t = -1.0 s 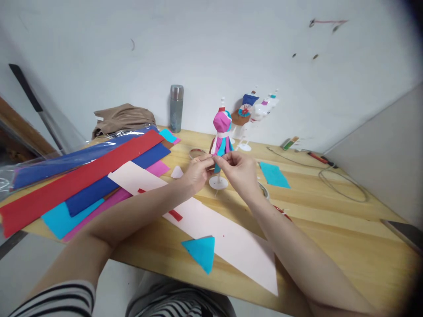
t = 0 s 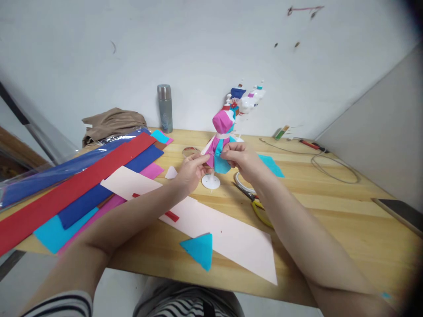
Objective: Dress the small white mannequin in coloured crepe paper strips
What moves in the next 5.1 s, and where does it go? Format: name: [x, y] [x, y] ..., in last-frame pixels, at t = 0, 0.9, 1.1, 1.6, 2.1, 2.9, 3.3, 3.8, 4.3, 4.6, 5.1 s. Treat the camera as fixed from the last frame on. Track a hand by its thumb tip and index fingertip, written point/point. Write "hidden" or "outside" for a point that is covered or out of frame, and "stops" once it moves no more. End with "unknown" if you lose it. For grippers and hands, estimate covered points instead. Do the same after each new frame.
small mannequin in pink and turquoise paper dress: [221, 144] [222, 145] [223, 145] [223, 145] [224, 145] [228, 150] [230, 150] [228, 150] [230, 151] stops
left hand: [212, 155]/[207, 158] [215, 155]/[211, 157] [220, 156]/[214, 159] [219, 157]/[213, 160] [209, 149]/[210, 154] [219, 158]/[215, 155] [221, 160]/[220, 154] [211, 165]/[212, 168] [215, 161]/[216, 166] [217, 162]/[221, 162] [208, 164]/[216, 178]
right hand: [220, 156]/[227, 160] [215, 155]/[231, 164] [215, 158]/[229, 164] [215, 158]/[234, 163] [221, 160]/[238, 163] [230, 149]/[247, 160] [232, 152]/[229, 141] [226, 150]/[233, 146] [228, 152]/[232, 145] [229, 153]/[234, 147] [232, 151]/[232, 146]

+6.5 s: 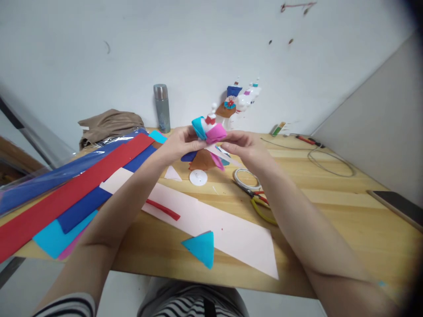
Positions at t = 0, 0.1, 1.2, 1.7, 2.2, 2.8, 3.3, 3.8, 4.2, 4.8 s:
small mannequin in pink and turquoise paper dress: [206, 146] [198, 139] [196, 152] [185, 194] [184, 196] [190, 189] [190, 189] [190, 189] [189, 189] [187, 194]
left hand: [213, 145]/[211, 138] [203, 135]/[201, 129] [196, 133]/[197, 143] [178, 178]/[183, 186] unknown
right hand: [218, 146]/[215, 140] [222, 142]/[223, 139] [224, 146]/[218, 155] [200, 175]/[197, 183] [194, 182]/[194, 189] [194, 182]/[194, 188] [195, 179]/[199, 188] [193, 178]/[192, 183] stops

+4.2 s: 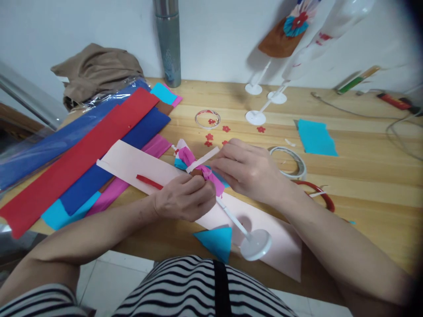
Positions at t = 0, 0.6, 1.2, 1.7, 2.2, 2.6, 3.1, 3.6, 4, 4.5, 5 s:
left hand: [210, 192]/[209, 194] [197, 163]/[205, 163] [215, 174]/[205, 178] [215, 172]/[210, 171] [209, 168]/[210, 174] [203, 162]/[212, 166] [207, 155]/[213, 159] unknown
right hand: [213, 166]/[210, 170] [217, 165]/[212, 171] [218, 165]/[209, 164] [223, 181]/[226, 172] [214, 171]/[220, 177] [217, 172]/[219, 180] [217, 173]/[219, 181] [219, 172]/[221, 181] [223, 170]/[223, 181] [217, 170]/[212, 165] [216, 174]/[211, 173]

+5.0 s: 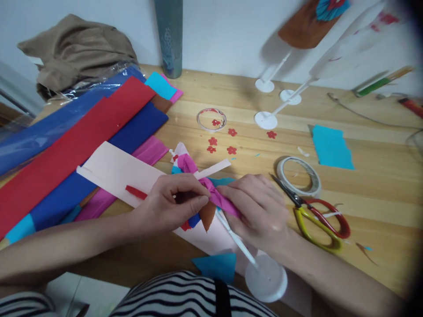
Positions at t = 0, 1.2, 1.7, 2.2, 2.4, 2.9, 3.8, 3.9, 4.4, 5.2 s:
small mannequin in pink and turquoise paper dress: [210, 199] [211, 194] [208, 195] [210, 195] [210, 195] [210, 194] [209, 192] [210, 192] [208, 190] [207, 195]
left hand: [210, 197]/[207, 208] [208, 209]/[215, 212] [207, 208]/[208, 220] [211, 207]/[210, 213] [212, 207]/[210, 214] [209, 213]/[209, 210] [210, 212]/[211, 209] [211, 213]/[212, 209] [209, 208]/[214, 203] [203, 193]/[205, 198]
right hand: [222, 194]/[216, 193] [218, 188]/[218, 199] [209, 185]/[209, 195] [210, 183]/[212, 194] [212, 181]/[213, 195] [215, 179]/[213, 191] [222, 202]/[217, 202] [218, 205]/[215, 197] [217, 191]/[213, 200] [221, 193]/[211, 197]

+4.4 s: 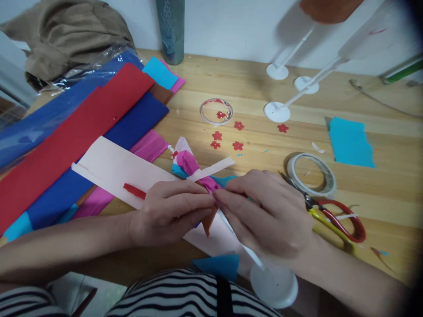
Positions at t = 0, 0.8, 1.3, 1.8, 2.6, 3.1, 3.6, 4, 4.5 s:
small mannequin in pink and turquoise paper dress: [211, 192] [209, 199] [210, 199] [210, 202] [212, 200] [209, 202] stops
scissors with red and yellow handles: [319, 210] [319, 210] [319, 210] hidden hidden [337, 273] [258, 257] [250, 242] [250, 239]
left hand: [211, 213]/[217, 208] [205, 197]/[207, 202] [209, 202]/[214, 201] [208, 201]/[215, 202] [200, 193]/[214, 193] [197, 195]/[215, 195] [197, 198]/[220, 197] [197, 197]/[219, 197] [197, 198]/[216, 198]
right hand: [221, 194]/[216, 203] [225, 196]/[214, 201] [223, 199]/[215, 203] [245, 201]/[245, 202] unknown

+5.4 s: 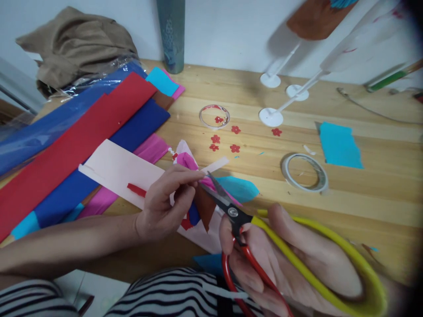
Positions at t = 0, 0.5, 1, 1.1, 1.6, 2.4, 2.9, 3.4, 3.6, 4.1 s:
small mannequin in pink and turquoise paper dress: [204, 196] [212, 186] [217, 186] [218, 185] [217, 182] [238, 155] [273, 164] [273, 130] [268, 130] [261, 128]
scissors with red and yellow handles: [249, 232] [296, 225] [322, 221] [335, 231] stops
left hand: [192, 188]/[213, 178] [190, 181]/[204, 165] [204, 194]/[222, 159] [214, 209]/[229, 167] [209, 205]/[228, 167] unknown

